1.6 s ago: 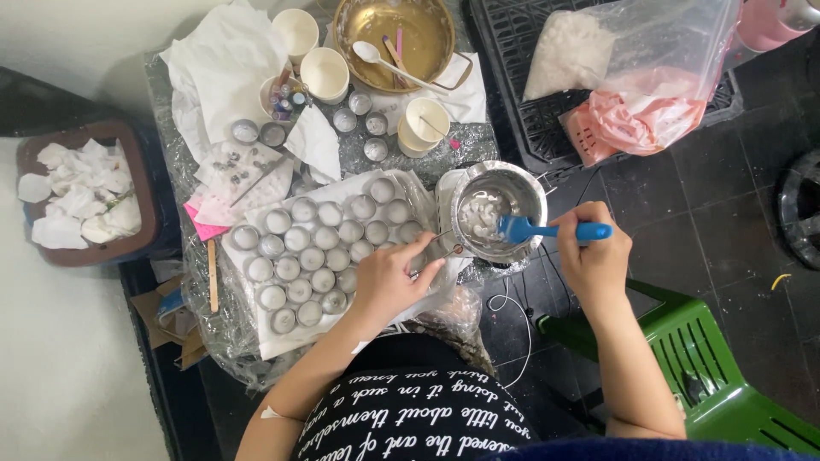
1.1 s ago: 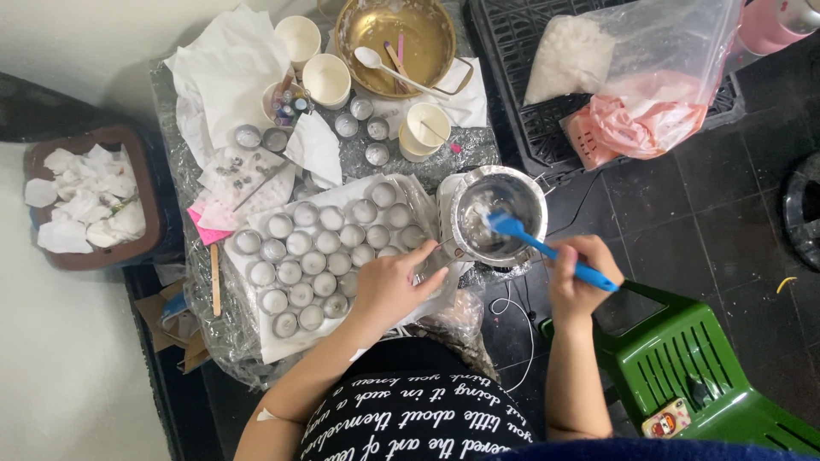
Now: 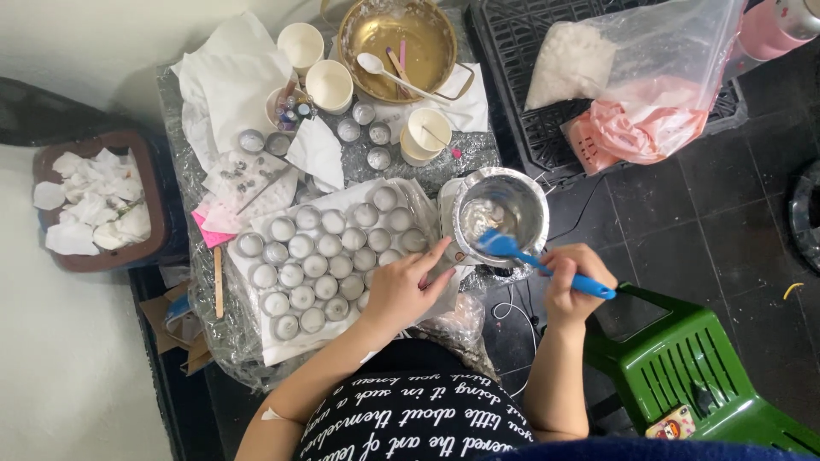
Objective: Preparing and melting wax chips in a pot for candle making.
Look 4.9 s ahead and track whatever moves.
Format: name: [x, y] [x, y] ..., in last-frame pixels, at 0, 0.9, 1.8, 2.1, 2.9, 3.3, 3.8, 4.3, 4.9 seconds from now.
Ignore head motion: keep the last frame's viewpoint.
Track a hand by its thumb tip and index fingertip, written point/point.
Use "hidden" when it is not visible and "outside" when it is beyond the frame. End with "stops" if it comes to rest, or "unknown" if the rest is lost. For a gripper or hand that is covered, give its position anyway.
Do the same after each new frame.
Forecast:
blue silicone spatula: [543, 265] [541, 264] [552, 240] [557, 245] [549, 253] [553, 244] [527, 247] [510, 234] [516, 242]
right hand: [570, 249]/[557, 255] [579, 249]/[561, 257] [562, 249]/[579, 243] [579, 251]/[586, 247] [546, 259]/[544, 260] [569, 242]/[553, 244] [544, 244]/[538, 248] [490, 242]/[491, 236] [507, 248]/[512, 250]

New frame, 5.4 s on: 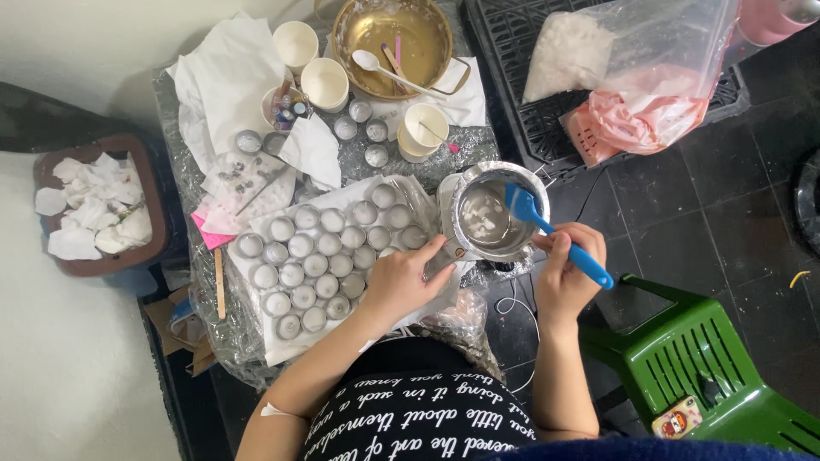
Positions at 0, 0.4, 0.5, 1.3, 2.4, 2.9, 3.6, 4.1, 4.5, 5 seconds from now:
blue silicone spatula: [555, 236] [558, 236] [537, 236] [535, 192] [568, 222] [561, 250] [513, 245] [546, 254] [543, 256] [533, 261]
left hand: [452, 268]/[445, 240] [452, 267]/[445, 238] [453, 266]/[445, 237] [449, 258]/[443, 231] [459, 259]/[448, 240] [457, 261]/[446, 242] [458, 265]/[447, 242] [451, 263]/[442, 243] [450, 260]/[442, 244] [449, 262]/[434, 255]
right hand: [566, 233]/[559, 233] [566, 237]/[561, 237] [548, 244]/[546, 242] [540, 201]/[547, 194] [574, 206]/[580, 211] [587, 229]/[584, 243] [529, 248]/[514, 251] [558, 264]/[573, 252] [553, 265]/[550, 269] [557, 257]/[546, 265]

